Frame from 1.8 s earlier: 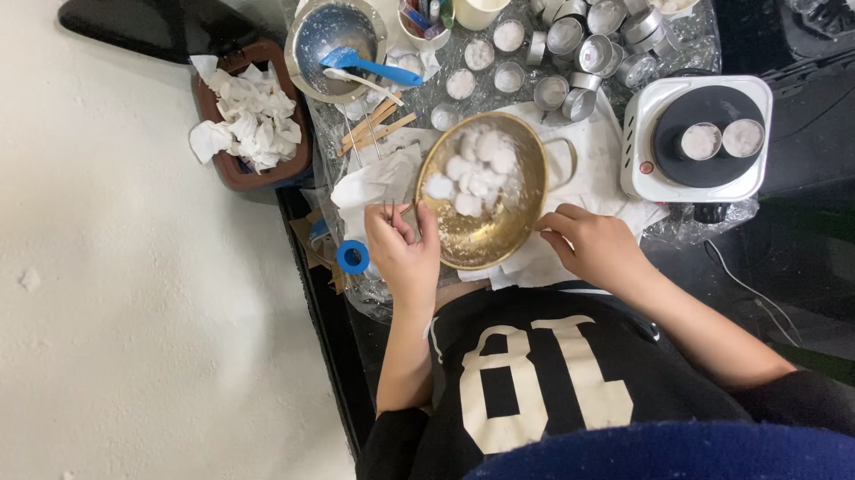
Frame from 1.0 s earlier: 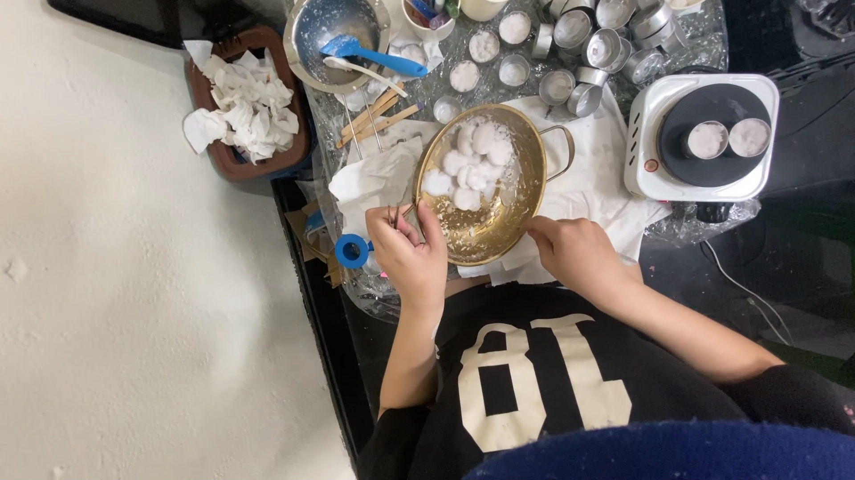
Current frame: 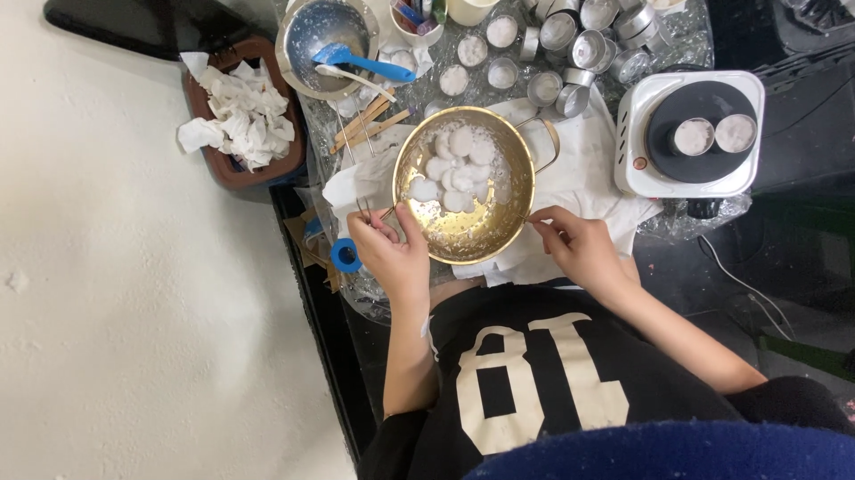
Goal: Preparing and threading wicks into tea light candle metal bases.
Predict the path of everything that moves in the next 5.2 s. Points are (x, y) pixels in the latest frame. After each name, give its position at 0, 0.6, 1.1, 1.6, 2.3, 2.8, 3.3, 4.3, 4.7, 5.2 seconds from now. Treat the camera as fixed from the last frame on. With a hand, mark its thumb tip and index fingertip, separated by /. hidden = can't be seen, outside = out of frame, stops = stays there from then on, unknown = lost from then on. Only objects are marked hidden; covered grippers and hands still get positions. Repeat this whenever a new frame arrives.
brass two-handled pan: (464, 185) (464, 185) (466, 187) (468, 186) (472, 190) (475, 191) (478, 192) (482, 190) stops
metal tweezers: (365, 212) (362, 209) (368, 210) (372, 211) (388, 239) (391, 237) (394, 236) (389, 226) stops
pink-handled metal pick: (530, 220) (516, 235) (519, 211) (508, 202) hidden hidden hidden (516, 223) (516, 227) (510, 213)
left hand: (403, 203)/(384, 220) (402, 203)/(383, 220) (404, 203)/(386, 222) (406, 203)/(386, 221) (416, 217)/(397, 232) (420, 215)/(401, 227) stops
right hand: (538, 229)/(531, 219) (526, 243)/(520, 235) (515, 214)/(529, 214) (519, 212)/(513, 196) (529, 229)/(532, 222) (524, 235)/(527, 231) (517, 248)/(518, 244) (523, 228)/(522, 223) (511, 232)/(530, 229) (526, 220)/(514, 207)

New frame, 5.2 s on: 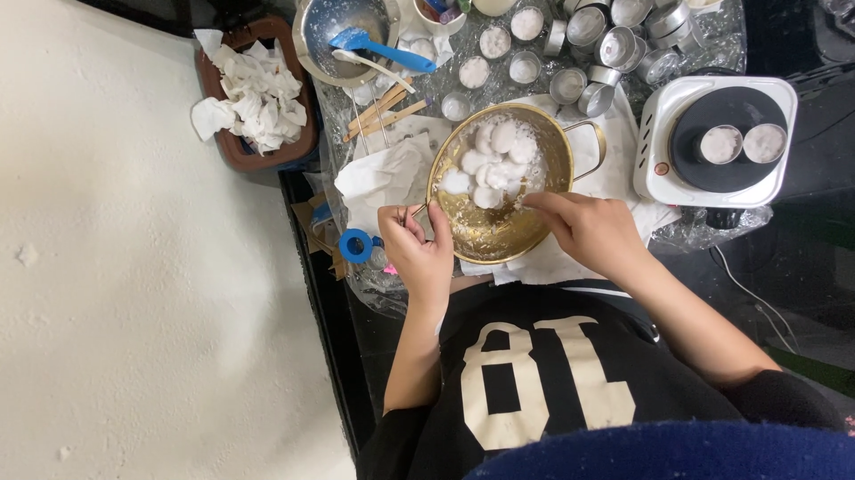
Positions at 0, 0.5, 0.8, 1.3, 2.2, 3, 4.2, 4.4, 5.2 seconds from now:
brass two-handled pan: (500, 183) (502, 182) (502, 182) (500, 183) (496, 182) (499, 205) stops
metal tweezers: (405, 215) (407, 217) (409, 217) (402, 216) (376, 194) hidden hidden hidden hidden
left hand: (436, 203)/(415, 217) (438, 203)/(416, 215) (439, 204)/(419, 211) (433, 203)/(413, 210) (414, 194)/(400, 202) (457, 139)/(425, 130) (468, 129)/(441, 109) (468, 129)/(439, 111) (468, 131)/(434, 118)
right hand: (539, 215)/(528, 201) (547, 222)/(550, 214) (545, 242)/(547, 236) (516, 259)/(518, 252) (523, 234)/(519, 224) (496, 126)/(507, 123) (513, 117)/(517, 115) (504, 121)/(506, 118) (501, 120)/(505, 115)

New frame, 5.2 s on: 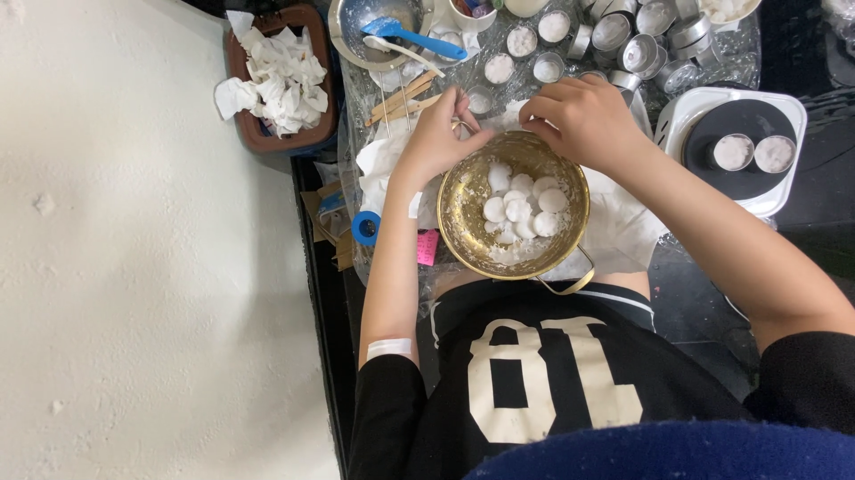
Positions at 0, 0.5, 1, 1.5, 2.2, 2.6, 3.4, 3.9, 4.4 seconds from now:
left hand: (493, 133)/(461, 118) (492, 134)/(460, 118) (491, 135)/(460, 118) (490, 136)/(460, 119) (481, 130)/(465, 109) (470, 113)/(461, 111) (472, 107)/(461, 106) stops
right hand: (528, 124)/(532, 120) (534, 126)/(535, 122) (531, 128)/(532, 125) (532, 131)/(533, 129) (523, 137)/(520, 133) (509, 136)/(504, 132) (514, 134)/(513, 130) stops

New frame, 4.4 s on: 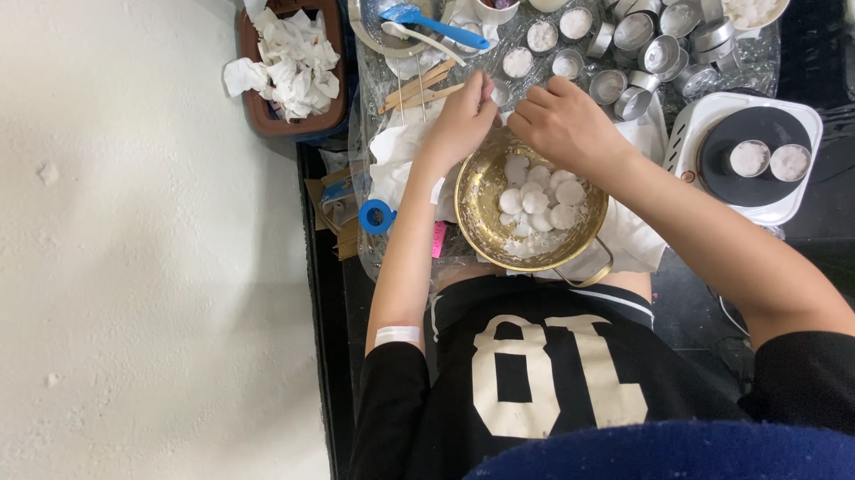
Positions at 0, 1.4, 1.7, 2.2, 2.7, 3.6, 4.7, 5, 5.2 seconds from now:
brass two-handled pan: (530, 199) (539, 197) (543, 196) (544, 200) (557, 204) stops
metal tweezers: hidden (437, 113) (434, 131) (424, 164) (440, 178) (489, 196) (512, 205) (513, 203) (516, 199)
pink-handled metal pick: hidden (564, 185) (561, 183) (567, 208) (564, 206) (577, 213) (614, 222) (640, 211) (716, 218)
left hand: (492, 98)/(481, 97) (460, 138)/(452, 144) (454, 155)/(449, 160) (444, 183)/(440, 185) (456, 185)/(440, 166) (522, 207)/(500, 212) (524, 212)/(507, 211) (517, 213)/(507, 206) (514, 210)/(507, 204)
right hand: (534, 130)/(534, 127) (559, 191)/(561, 177) (568, 190)/(562, 181) (555, 215)/(565, 220) (561, 214)/(564, 205) (589, 240)/(568, 211) (614, 222)/(589, 214) (638, 212)/(634, 194) (723, 212)/(703, 201)

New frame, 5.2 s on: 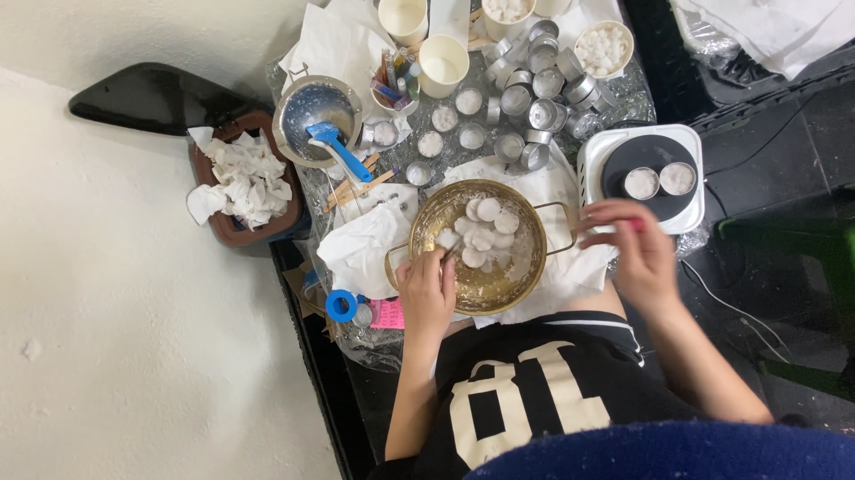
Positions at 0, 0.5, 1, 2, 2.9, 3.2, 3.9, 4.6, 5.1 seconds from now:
metal tweezers: (450, 251) (456, 245) (463, 247) (466, 248) (466, 249) hidden hidden (590, 324) (581, 275)
pink-handled metal pick: (615, 228) (691, 209) (684, 210) (679, 202) (688, 206) (701, 211) (717, 219) (663, 307) (667, 298)
white paper tissue: (361, 244) (361, 244) (361, 244) (361, 244) (361, 244) (361, 244) (306, 253) (614, 309) (629, 296)
left hand: (452, 261)/(444, 257) (458, 257)/(453, 248) (462, 259)/(455, 251) (464, 261)/(458, 253) (463, 261)/(458, 255) (430, 266)/(429, 261) (295, 281)/(276, 291) (603, 327)/(586, 313) (602, 299)/(584, 305)
right hand: (618, 221)/(599, 216) (693, 198)/(683, 207) (685, 200)/(676, 207) (681, 192)/(675, 202) (688, 195)/(678, 202) (705, 201)/(689, 212) (733, 213)/(712, 224) (603, 312)/(644, 306) (603, 295)/(650, 304)

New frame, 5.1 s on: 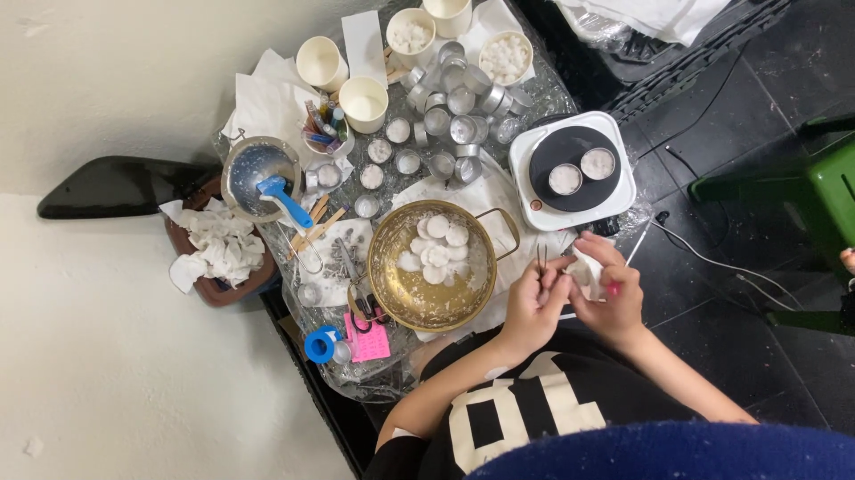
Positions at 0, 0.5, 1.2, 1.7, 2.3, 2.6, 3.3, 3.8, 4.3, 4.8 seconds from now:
metal tweezers: (541, 261) hidden hidden hidden (346, 242) (370, 281) (357, 285) (347, 289) (356, 289) (344, 292)
pink-handled metal pick: (624, 267) (642, 216) (628, 225) (539, 285) (630, 197) (606, 192) (621, 191) (622, 190) (668, 195) (641, 185)
white paper tissue: (585, 272) (599, 228) (590, 243) (481, 270) (328, 215) (335, 225) stops
left hand: (566, 280)/(550, 290) (481, 286)/(467, 301) (471, 290)/(464, 289) (450, 269)/(431, 284) (353, 256)/(341, 244) (382, 269)/(374, 270) (370, 286)/(375, 279) (365, 293)/(367, 310) (372, 281)/(372, 299) (366, 284)/(368, 299)
right hand: (567, 276)/(608, 276) (596, 226)/(617, 226) (580, 238)/(606, 236) (509, 300)/(527, 279) (638, 190)/(620, 200) (612, 189)/(599, 193) (631, 185)/(610, 193) (634, 186)/(614, 194) (679, 175)/(651, 187) (651, 178)/(631, 193)

